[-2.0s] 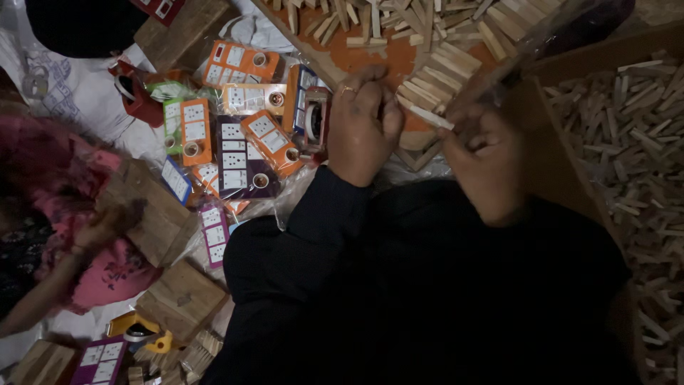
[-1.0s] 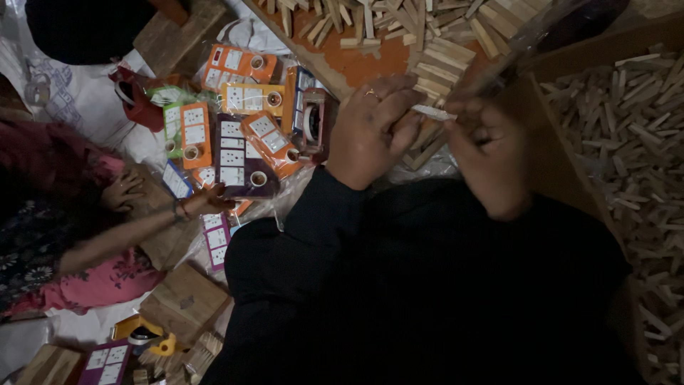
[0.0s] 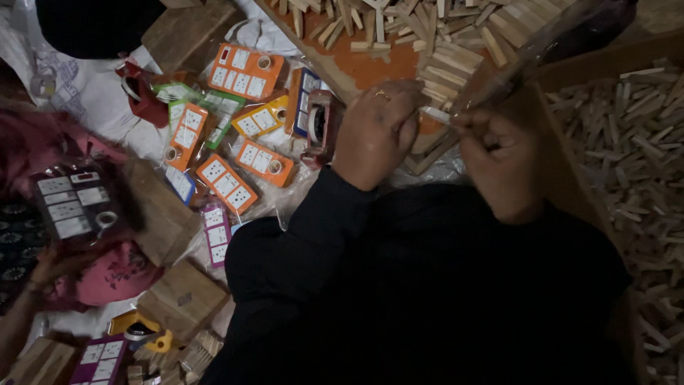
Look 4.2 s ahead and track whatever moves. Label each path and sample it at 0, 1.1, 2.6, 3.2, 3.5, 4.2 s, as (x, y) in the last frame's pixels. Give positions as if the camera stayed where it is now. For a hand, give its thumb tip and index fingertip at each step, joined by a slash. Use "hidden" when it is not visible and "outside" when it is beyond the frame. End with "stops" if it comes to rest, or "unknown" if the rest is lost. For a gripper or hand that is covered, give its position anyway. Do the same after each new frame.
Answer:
pale whitish wooden stick: (439, 115) (460, 140) hidden hidden hidden hidden
left hand: (411, 110)/(419, 98) (373, 107)/(382, 88) (363, 31)/(348, 28) (346, 40)/(342, 7) (369, 38)/(374, 23) (403, 148)/(408, 130)
right hand: (460, 137)/(454, 119) (493, 149)/(501, 143) (530, 348)/(537, 347) (529, 352)/(536, 346) (531, 352)/(540, 343) (455, 187)/(452, 156)

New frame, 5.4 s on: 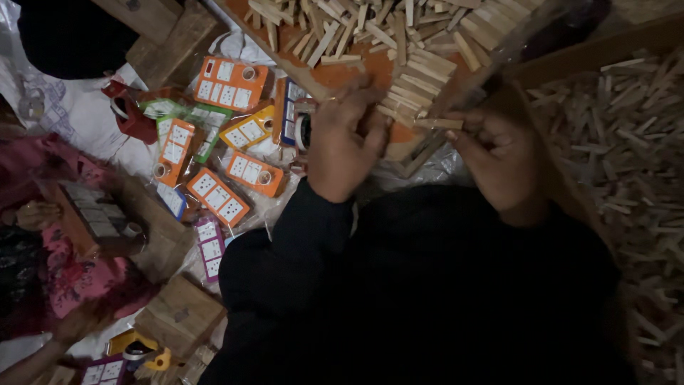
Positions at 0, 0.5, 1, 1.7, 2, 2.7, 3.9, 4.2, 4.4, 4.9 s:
light brown wooden stick: (439, 124) (434, 123) (424, 126) (417, 129) (414, 127) (411, 122) stops
left hand: (381, 118)/(377, 93) (382, 119)/(382, 97) (382, 120)/(382, 98) (383, 115)/(385, 97) (382, 118)/(382, 97) (387, 122)/(383, 99) (391, 125)/(384, 99) stops
right hand: (449, 133)/(447, 119) (447, 132)/(440, 119) (445, 139)/(435, 124) (420, 142)/(432, 133) (406, 147)/(435, 134) (426, 141)/(436, 151) (421, 145)/(442, 131) (420, 142)/(438, 141) (424, 141)/(442, 148) (430, 137)/(443, 147)

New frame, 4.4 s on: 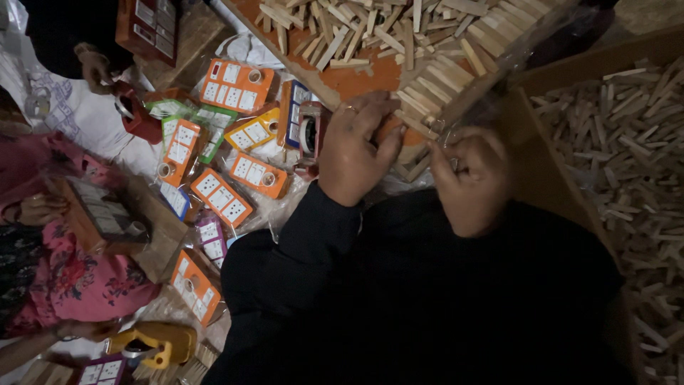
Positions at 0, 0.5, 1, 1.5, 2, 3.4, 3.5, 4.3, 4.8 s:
clear plastic packet of wooden sticks: (433, 92) (432, 91) (425, 96) (430, 99) (429, 99) (426, 108) (426, 109) (425, 106) (426, 126)
light brown wooden stick: (417, 125) (417, 123) (395, 115) (393, 111) (393, 113) (393, 125) (393, 127) (392, 123) hidden
left hand: (398, 129)/(393, 102) (401, 129)/(395, 101) (408, 168)/(387, 151) (391, 146)/(381, 145) (394, 139)/(383, 115) (395, 177)/(389, 163) (396, 180)/(391, 163) (402, 176)/(398, 163) (398, 158)/(401, 125)
right hand: (431, 144)/(448, 151) (437, 141)/(449, 150) (424, 152)/(414, 149) (417, 150)/(436, 139) (411, 136)/(423, 133) (407, 149)/(415, 134) (405, 155)/(414, 139) (409, 145)/(418, 137) (441, 157)/(442, 152)

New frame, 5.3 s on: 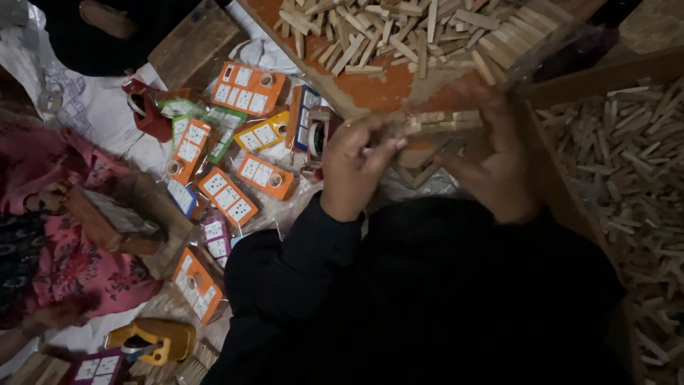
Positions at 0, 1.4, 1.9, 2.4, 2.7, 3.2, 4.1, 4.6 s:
clear plastic packet of wooden sticks: (441, 122) (428, 122) (434, 125) (434, 128) (439, 120) (425, 123) (350, 304) (288, 354)
left hand: (401, 140)/(395, 117) (405, 140)/(397, 109) (416, 146)/(425, 112) (410, 138)/(418, 125) (405, 138)/(407, 112) (408, 126)/(412, 111) (324, 324)/(325, 304) (270, 371)/(264, 346)
right hand: (434, 151)/(460, 100) (441, 144)/(449, 116) (442, 145)/(438, 113) (450, 139)/(448, 114) (445, 131)/(444, 111) (447, 132)/(440, 109) (365, 310)/(359, 292) (314, 358)/(303, 332)

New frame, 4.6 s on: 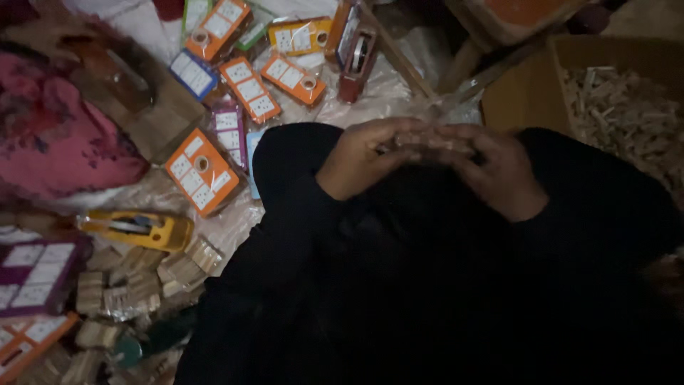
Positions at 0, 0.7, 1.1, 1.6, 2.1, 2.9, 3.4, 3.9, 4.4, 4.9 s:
clear plastic packet of wooden sticks: (430, 144) (493, 134) (520, 56) outside outside outside outside outside outside outside
left hand: (414, 156)/(422, 125) (479, 141)/(492, 117) (506, 60)/(514, 41) outside outside outside outside outside outside outside
right hand: (446, 155)/(443, 129) (506, 152)/(505, 127) (531, 72)/(530, 51) outside outside/(535, 1) outside outside outside (545, 2)/outside (535, 10)/outside

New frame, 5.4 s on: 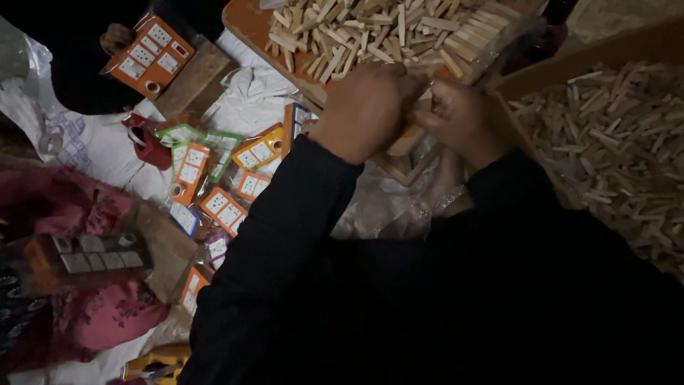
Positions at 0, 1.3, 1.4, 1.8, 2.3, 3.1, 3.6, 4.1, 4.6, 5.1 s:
clear plastic packet of wooden sticks: (425, 98) (396, 100) (396, 101) (396, 100) (400, 99) (398, 97) (396, 102) (391, 104) stops
left hand: (407, 103)/(422, 79) (358, 107)/(344, 70) (366, 118)/(353, 86) (371, 112)/(370, 90) (369, 112)/(369, 92) (367, 113)/(361, 86) (359, 115)/(359, 105) (361, 117)/(366, 102) (369, 110)/(369, 105) (378, 98)/(375, 100)
right hand: (414, 114)/(410, 97) (416, 110)/(412, 93) (418, 110)/(416, 82) (422, 100)/(417, 83) (422, 100)/(420, 89) (424, 98)/(436, 65) (418, 104)/(428, 93) (416, 112)/(414, 106) (409, 102)/(422, 111) (406, 97)/(404, 95)

